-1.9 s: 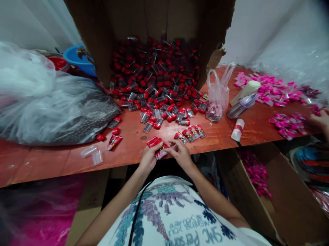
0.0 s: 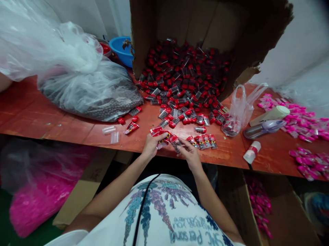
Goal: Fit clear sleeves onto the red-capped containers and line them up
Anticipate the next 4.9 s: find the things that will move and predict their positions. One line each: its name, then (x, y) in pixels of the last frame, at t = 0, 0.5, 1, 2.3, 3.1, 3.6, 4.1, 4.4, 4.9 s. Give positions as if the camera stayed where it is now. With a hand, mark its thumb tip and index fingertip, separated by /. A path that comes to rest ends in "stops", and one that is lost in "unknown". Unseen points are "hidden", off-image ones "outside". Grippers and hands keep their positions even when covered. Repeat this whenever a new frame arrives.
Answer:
bunch of printed clear sleeves: (159, 136) (162, 138) (164, 138) (171, 143) (165, 141) (162, 140) (158, 139) stops
red-capped container: (175, 142) (172, 141) (173, 140) (209, 141) stops
red-capped container: hidden hidden hidden hidden hidden hidden (178, 127) (176, 132) (175, 140)
left hand: (168, 134)/(165, 132) (172, 138)/(169, 136) (175, 143)/(172, 138) (174, 143)/(174, 139) (172, 141)/(170, 137) (168, 139)/(166, 136) (164, 137)/(162, 134) (163, 136)/(162, 133) (163, 134)/(162, 132)
right hand: (178, 147)/(178, 138) (177, 148)/(178, 140) (178, 149)/(178, 141) (205, 144)/(208, 139) (177, 140)/(177, 132) (194, 129)/(195, 127) (176, 132)/(175, 129) (176, 134)/(177, 128) (175, 145)/(176, 135)

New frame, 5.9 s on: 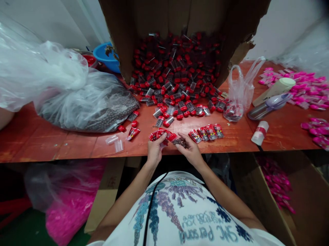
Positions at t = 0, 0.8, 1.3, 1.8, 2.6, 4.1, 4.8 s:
bunch of printed clear sleeves: (157, 137) (158, 138) (160, 136) (162, 138) (165, 139) (150, 144) (156, 140)
red-capped container: (176, 139) (174, 140) (174, 139) (173, 140) (177, 140) (202, 133) (202, 133)
red-capped container: hidden hidden hidden (170, 122) (170, 122) (165, 128) (168, 137)
left hand: (166, 135)/(164, 133) (168, 136)/(165, 133) (172, 139)/(169, 135) (174, 142)/(169, 132) (175, 140)/(172, 136) (153, 136)/(150, 135) (159, 134)/(157, 133)
right hand: (178, 145)/(177, 134) (178, 147)/(176, 138) (178, 147)/(177, 137) (178, 146)/(177, 140) (178, 146)/(179, 135) (169, 128)/(166, 125) (173, 139)/(170, 135)

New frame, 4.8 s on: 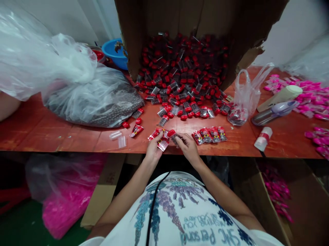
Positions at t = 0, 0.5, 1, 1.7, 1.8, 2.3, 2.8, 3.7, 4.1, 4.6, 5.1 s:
bunch of printed clear sleeves: (159, 139) (159, 138) (160, 137) (162, 136) (162, 136) (164, 136) (169, 139) (157, 141) (148, 141) (154, 140) (157, 138)
red-capped container: (173, 136) (173, 138) (174, 138) (176, 138) (175, 137) (178, 138) (178, 138) (189, 134) stops
red-capped container: (163, 121) (163, 121) (163, 121) (163, 121) (163, 121) (163, 121) (163, 121) (163, 121) (162, 122) (171, 138) (174, 140)
left hand: (163, 133)/(161, 131) (165, 133)/(163, 132) (169, 135)/(166, 132) (175, 139)/(171, 134) (175, 139)/(171, 133) (175, 138)/(172, 134) (181, 141)/(178, 138) (163, 138)/(160, 135) (151, 135)/(149, 135) (157, 132)/(155, 132) (165, 133)/(162, 132)
right hand: (178, 138)/(174, 134) (177, 139)/(174, 135) (179, 140)/(176, 134) (181, 140)/(178, 135) (181, 140)/(178, 136) (180, 143)/(179, 135) (181, 146)/(180, 135) (168, 138)/(163, 134) (158, 126)/(161, 122) (172, 144)/(170, 134) (175, 146)/(173, 137)

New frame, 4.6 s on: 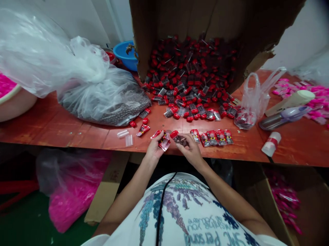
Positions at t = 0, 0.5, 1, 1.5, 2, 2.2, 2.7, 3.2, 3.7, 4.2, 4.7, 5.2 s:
bunch of printed clear sleeves: (161, 139) (165, 138) (168, 137) (172, 136) (172, 137) (173, 137) (175, 137) (175, 136) (175, 135) (176, 138) (174, 137) (179, 139)
red-capped container: (178, 138) (181, 141) (183, 141) (186, 139) (186, 141) (187, 141) (187, 141) (189, 141) (189, 141) (189, 142) (187, 137) (189, 140)
left hand: (164, 132)/(163, 132) (173, 133)/(170, 132) (179, 137)/(174, 132) (183, 139)/(179, 135) (184, 139)/(179, 135) (185, 140)/(181, 136) (187, 142)/(182, 135) (185, 139)/(181, 135) (186, 138)/(180, 138) (189, 142)/(184, 142) (185, 140)/(180, 140) (192, 144)/(187, 143)
right hand: (179, 144)/(177, 134) (182, 146)/(180, 137) (184, 146)/(183, 138) (187, 144)/(187, 137) (187, 146)/(186, 138) (188, 146)/(187, 138) (187, 146)/(187, 136) (189, 145)/(189, 137) (189, 146)/(190, 137) (188, 146)/(190, 139) (188, 149)/(190, 135) (190, 150)/(192, 137)

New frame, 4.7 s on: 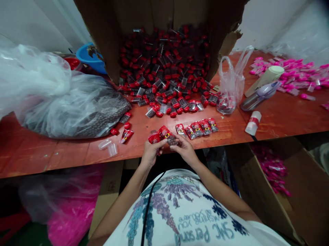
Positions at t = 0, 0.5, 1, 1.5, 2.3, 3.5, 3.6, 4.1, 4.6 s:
bunch of printed clear sleeves: (155, 139) (159, 139) (168, 137) (167, 134) (161, 134) (157, 137) stops
red-capped container: (168, 136) (170, 138) (179, 134) (179, 136) hidden (187, 130) stops
red-capped container: hidden hidden hidden hidden hidden (175, 136) (176, 135) (173, 137) (168, 137)
left hand: (166, 140)/(162, 140) (173, 142)/(169, 141) (177, 139)/(174, 137) (175, 133)/(171, 128) (167, 132)/(164, 129) unknown
right hand: (171, 147)/(172, 133) (173, 148)/(173, 134) (183, 139)/(182, 129) (176, 138)/(175, 133) (176, 123)/(171, 117) (176, 140)/(176, 131) (177, 140)/(176, 131) (172, 142)/(173, 132) (173, 143)/(172, 135)

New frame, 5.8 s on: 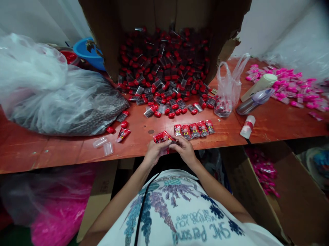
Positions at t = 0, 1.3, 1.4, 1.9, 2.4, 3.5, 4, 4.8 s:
bunch of printed clear sleeves: (160, 140) (152, 137) (150, 136) (145, 138) (150, 135) (151, 133) (152, 135) (158, 135)
red-capped container: (170, 138) (165, 137) (166, 138) (176, 130) stops
red-capped container: hidden (180, 105) (180, 105) (180, 104) (181, 111) (162, 135) (165, 137) (168, 138)
left hand: (171, 142)/(169, 138) (159, 134)/(155, 131) (155, 133)/(153, 131) (151, 134)/(149, 132) (154, 129)/(153, 128) (161, 131)/(158, 129) (165, 135)/(161, 130) (170, 140)/(165, 134)
right hand: (171, 146)/(170, 136) (162, 130)/(157, 127) (160, 129)/(154, 126) (184, 109)/(177, 104) (182, 116)/(180, 106) (171, 140)/(164, 132) (170, 143)/(168, 132) (169, 147)/(170, 133)

